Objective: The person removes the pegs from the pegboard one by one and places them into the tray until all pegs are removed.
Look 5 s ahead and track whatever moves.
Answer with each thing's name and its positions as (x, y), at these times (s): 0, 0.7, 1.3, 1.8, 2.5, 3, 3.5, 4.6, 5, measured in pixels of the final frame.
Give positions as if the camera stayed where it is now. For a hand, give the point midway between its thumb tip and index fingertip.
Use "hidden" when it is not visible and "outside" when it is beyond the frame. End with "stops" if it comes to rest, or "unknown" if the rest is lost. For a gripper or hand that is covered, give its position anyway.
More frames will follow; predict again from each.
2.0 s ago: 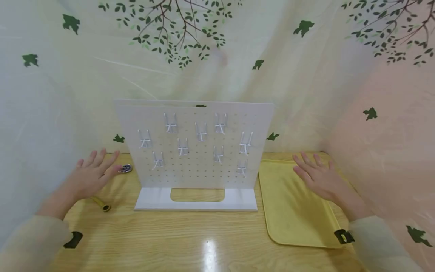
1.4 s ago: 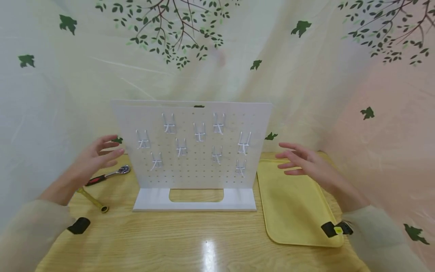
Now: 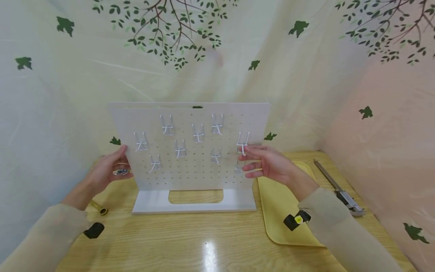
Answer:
white metal peg hook: (243, 146) (242, 146) (242, 145) (243, 145) (245, 144) (265, 140) (281, 143) (278, 162) (274, 166)
right hand: (242, 150) (238, 150) (239, 150) (239, 149) (242, 150) (261, 148) (276, 149) (274, 167) (271, 171)

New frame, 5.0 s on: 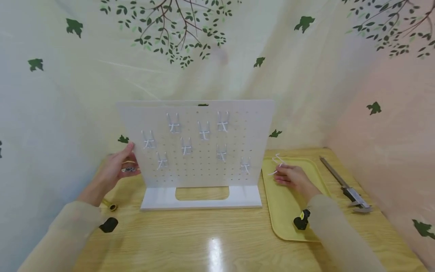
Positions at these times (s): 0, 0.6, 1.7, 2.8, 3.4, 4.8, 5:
right hand: (276, 168) (273, 168) (274, 169) (275, 171) (272, 166) (245, 170) (245, 170)

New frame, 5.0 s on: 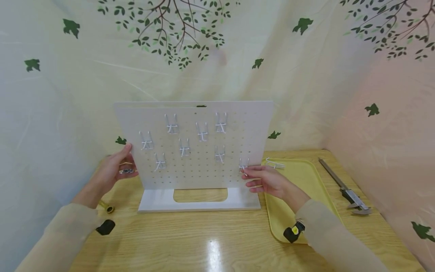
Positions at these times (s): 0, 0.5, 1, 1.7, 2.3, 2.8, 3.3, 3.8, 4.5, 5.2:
white metal peg hook: (243, 167) (244, 167) (244, 167) (243, 166) (249, 167) (257, 164) (269, 164) (282, 158) (297, 156) (298, 160)
right hand: (243, 171) (243, 171) (244, 172) (242, 172) (248, 175) (255, 174) (268, 172) (282, 165) (295, 161) (297, 166)

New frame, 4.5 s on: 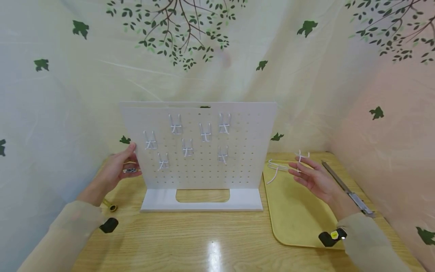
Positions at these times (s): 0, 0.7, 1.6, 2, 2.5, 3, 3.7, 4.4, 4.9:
white metal peg hook: (300, 158) (301, 162) (297, 168) (294, 169) (293, 169) (293, 169) (292, 169) (292, 169) hidden
right hand: (298, 163) (300, 168) (294, 173) (294, 173) (293, 173) (293, 173) (295, 171) (295, 162) (274, 151)

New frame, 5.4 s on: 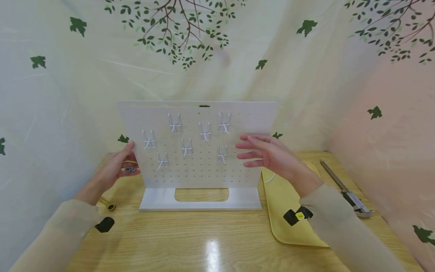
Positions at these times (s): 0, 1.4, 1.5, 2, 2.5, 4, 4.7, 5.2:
white metal peg hook: (224, 125) (224, 125) (224, 125) (224, 124) (224, 125) (237, 127) (273, 133) (303, 144)
right hand: (244, 139) (223, 130) (223, 130) (223, 129) (223, 129) (235, 137) (269, 143) (296, 153)

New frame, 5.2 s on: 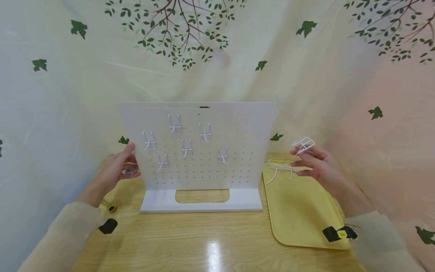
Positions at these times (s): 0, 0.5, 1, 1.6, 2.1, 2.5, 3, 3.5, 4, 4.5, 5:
white metal peg hook: (304, 145) (311, 154) (315, 163) (312, 168) (309, 170) (308, 170) stops
right hand: (296, 154) (307, 161) (312, 167) (308, 173) (305, 175) (304, 175) (303, 176) (304, 176) (304, 175) (306, 175) (308, 174)

